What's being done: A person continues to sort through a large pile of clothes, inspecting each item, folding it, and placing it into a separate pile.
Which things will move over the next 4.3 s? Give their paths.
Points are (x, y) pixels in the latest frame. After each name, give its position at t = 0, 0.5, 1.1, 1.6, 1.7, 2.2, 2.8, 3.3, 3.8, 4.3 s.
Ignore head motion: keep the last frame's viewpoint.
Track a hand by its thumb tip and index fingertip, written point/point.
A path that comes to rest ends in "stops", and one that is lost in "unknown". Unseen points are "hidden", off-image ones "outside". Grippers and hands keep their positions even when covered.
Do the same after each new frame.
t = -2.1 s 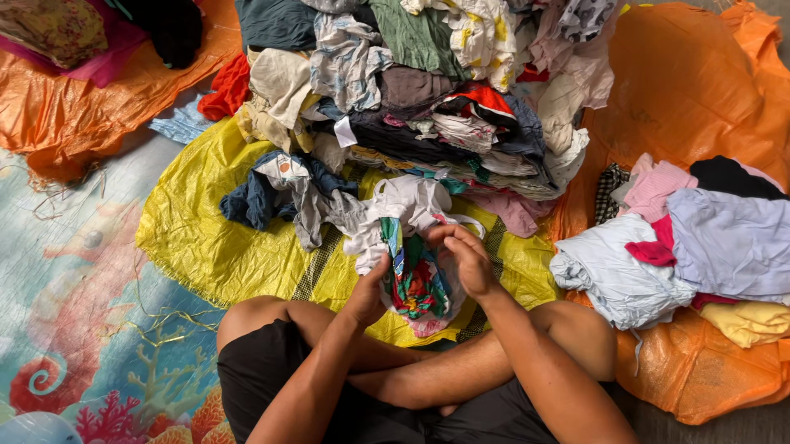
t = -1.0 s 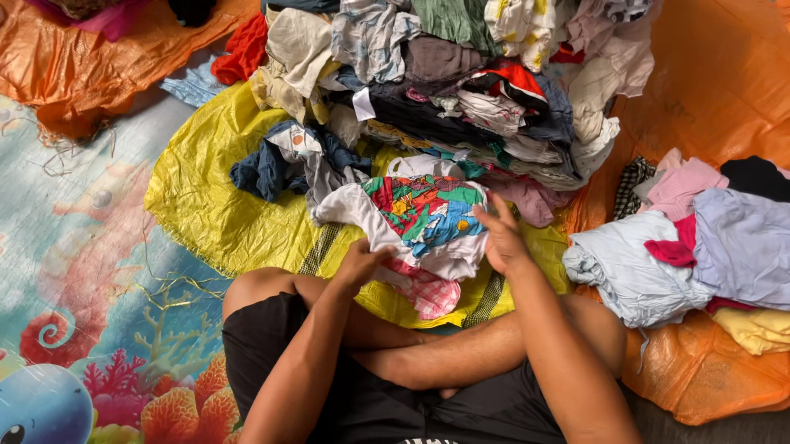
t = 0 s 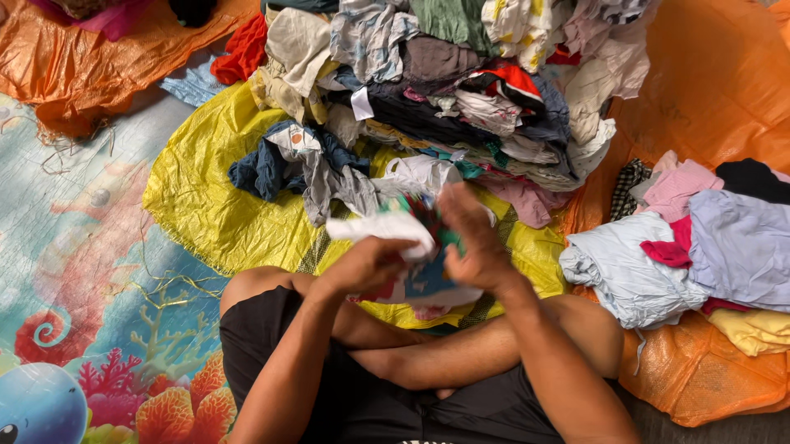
white T-shirt with colorful landscape print: (413, 250) (414, 261) (436, 236) (439, 226) (438, 228) (402, 209) (372, 211) (386, 206) (390, 200) (402, 217)
left hand: (404, 270)/(420, 248) (360, 195)/(373, 181) (372, 233)/(350, 241) (318, 208)/(312, 208) (311, 203)/(306, 201) (250, 139)/(239, 140) (426, 297)/(417, 272) (396, 268)/(399, 262) (345, 239)/(347, 235) (374, 292)/(386, 265)
right hand: (448, 244)/(439, 197) (448, 291)/(444, 256) (503, 208)/(507, 205) (543, 205)/(556, 205) (546, 212)/(557, 212) (571, 219)/(576, 184) (483, 226)/(492, 229) (511, 199)/(520, 198) (521, 188)/(528, 193) (556, 187)/(557, 189)

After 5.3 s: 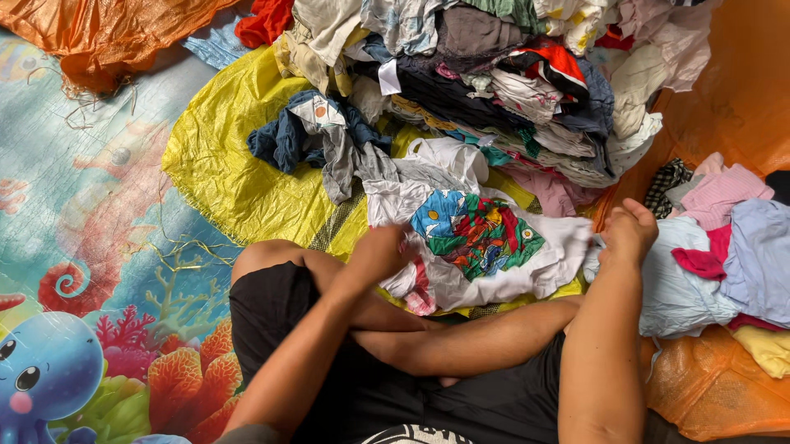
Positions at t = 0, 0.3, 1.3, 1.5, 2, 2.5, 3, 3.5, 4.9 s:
white T-shirt with colorful landscape print: (469, 241) (461, 243) (451, 225) (447, 218) (464, 152) (469, 183) (440, 237) (385, 199) (380, 294)
left hand: (418, 248)/(414, 235) (399, 211)/(371, 201) (427, 173)/(448, 158) (423, 136)/(432, 119) (340, 44)/(316, 34) (342, 112)/(319, 94) (309, 95)/(310, 81) (358, 294)/(350, 239) (243, 339)/(265, 304)
right hand: (617, 208)/(626, 200) (538, 209)/(546, 196) (508, 193)/(565, 136) (485, 212)/(482, 173) (681, 97)/(664, 108) (699, 104)/(693, 116) (367, 389)/(350, 358) (442, 281)/(432, 256) (509, 334)/(511, 311)

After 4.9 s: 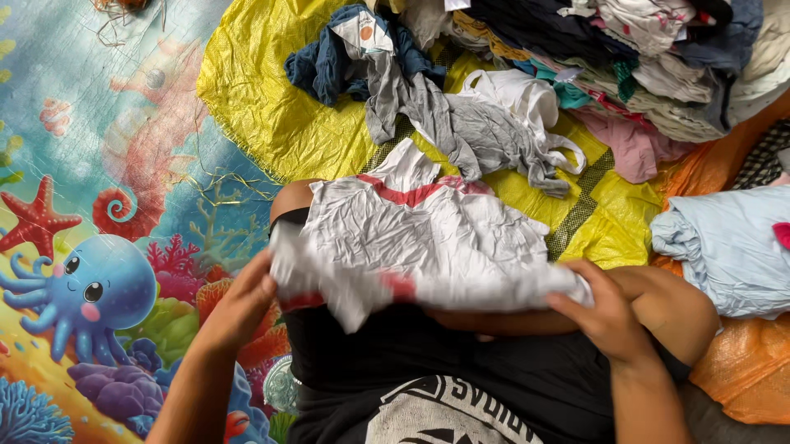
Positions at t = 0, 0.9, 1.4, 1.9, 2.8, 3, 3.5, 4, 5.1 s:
white T-shirt with colorful landscape print: (413, 244) (457, 285) (472, 292) (466, 287) (456, 305) (447, 299) (450, 298) (444, 298) (419, 248)
left hand: (273, 280)/(296, 244) (390, 335)/(408, 303) (417, 207)/(401, 208) (413, 190)/(412, 183) (385, 316)/(385, 320) (415, 307)/(415, 252) (423, 359)/(420, 297) (408, 374)/(419, 317) (403, 274)/(415, 262)
right hand: (549, 297)/(554, 273) (511, 361)/(499, 332) (578, 239)/(579, 244) (540, 252)/(536, 235) (561, 298)/(573, 309) (458, 321)/(463, 277) (516, 355)/(521, 324) (574, 328)/(560, 299) (439, 264)/(459, 251)

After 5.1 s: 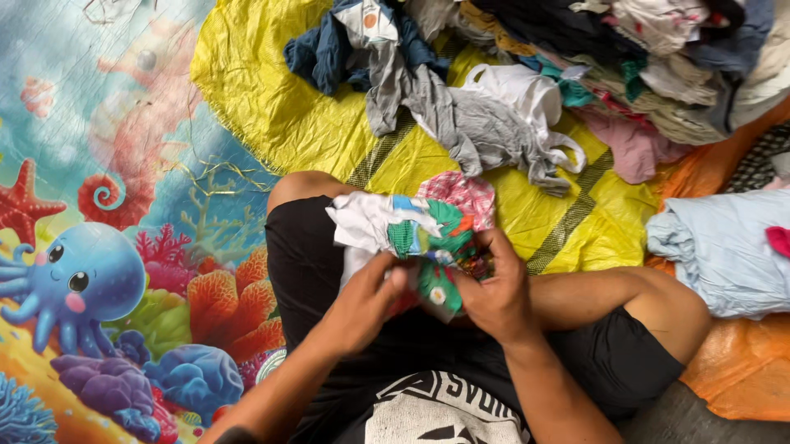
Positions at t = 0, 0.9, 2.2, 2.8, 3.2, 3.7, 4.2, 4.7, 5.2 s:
white T-shirt with colorful landscape print: (417, 247) (469, 181) (482, 172) (494, 187) (467, 185) (459, 200) (450, 204) outside outside
left hand: (401, 273)/(412, 261) (462, 179)/(455, 177) (460, 164)/(454, 173) (463, 167)/(460, 193) (448, 181)/(446, 163) (456, 160)/(452, 169) (448, 172)/(467, 194) (443, 182)/(449, 179) (447, 191)/(442, 182)
right hand: (437, 263)/(458, 251) (493, 191)/(507, 184) (505, 172)/(519, 158) (539, 168)/(538, 155) (504, 185)/(509, 165) (484, 195)/(484, 183) (502, 198)/(506, 178) outside (782, 177)/(788, 182)

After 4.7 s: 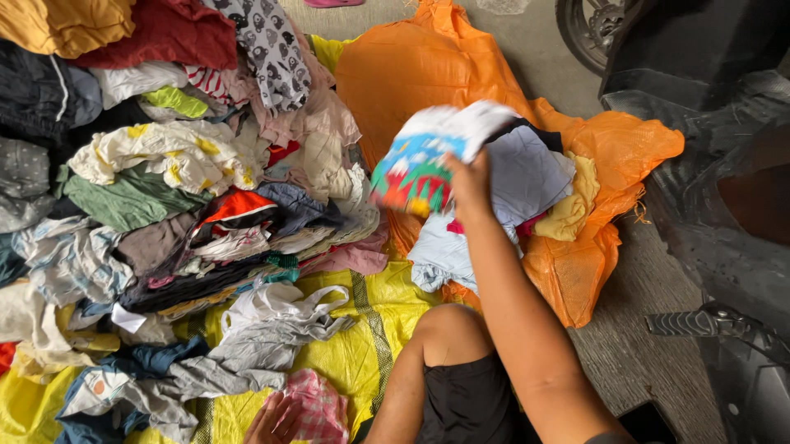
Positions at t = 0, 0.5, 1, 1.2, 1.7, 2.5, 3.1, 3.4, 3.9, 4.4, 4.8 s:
white T-shirt with colorful landscape print: (434, 158) (490, 146) stops
dark blue shirt with white and teal print: (109, 388) (109, 388) (109, 388) (109, 388) (134, 413) (163, 399) (145, 428) (150, 424) (139, 424) outside (281, 416)
gray garment: (235, 364) (235, 364) (235, 364) (236, 363) (294, 422) (250, 358) (250, 358) (250, 358) (302, 317) (266, 332) (108, 415)
small pink plaid garment: (315, 407) (315, 407) (315, 407) (315, 407) (315, 407) (292, 424) (279, 417) (261, 377) (278, 356) (229, 348) (121, 427)
white strappy top: (272, 307) (272, 307) (272, 307) (272, 307) (272, 307) (272, 307) (272, 307) (272, 307) (249, 314) (164, 347) (80, 380)
left hand: (273, 404)/(282, 392) (283, 405)/(280, 399) (297, 396)/(287, 386) (285, 393)/(273, 384) (217, 407)/(250, 379) (133, 433)/(160, 418) (182, 399)/(184, 418) (200, 405)/(181, 395) (130, 437)/outside outside (272, 406)/(275, 404)
right hand: (446, 156)/(459, 140) (428, 198)/(437, 195) (295, 321)/(290, 306) (297, 369)/(283, 322) outside outside/(291, 424) (296, 401)/(284, 392) (249, 367)/(241, 353) (259, 367)/(249, 341) (198, 353)/(211, 334) (91, 443)/(41, 384)

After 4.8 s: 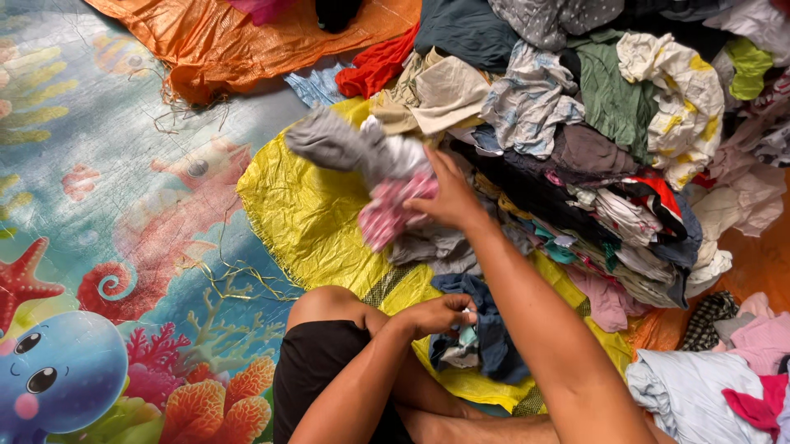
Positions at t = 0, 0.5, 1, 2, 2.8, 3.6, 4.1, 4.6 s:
dark blue shirt with white and teal print: (475, 331) (501, 301) (492, 306) (459, 305) (496, 318) (502, 311) (488, 313) (500, 312)
gray garment: (389, 191) (419, 201) stops
small pink plaid garment: (393, 210) (375, 227) stops
white strappy top: (401, 154) (381, 149) stops
left hand: (477, 316)/(475, 316) (491, 316)/(483, 265) (472, 304)/(474, 298) (444, 295)/(460, 278) (502, 303)/(488, 313) (488, 288)/(469, 290) (451, 300)/(436, 288) (476, 311)/(464, 308)
right hand: (405, 211)/(424, 146) (525, 274)/(516, 272) (544, 302)/(543, 291) (518, 295)/(509, 298) (553, 279)/(546, 287) (588, 280)/(581, 292) (543, 284)/(540, 299) (566, 281)/(559, 288)

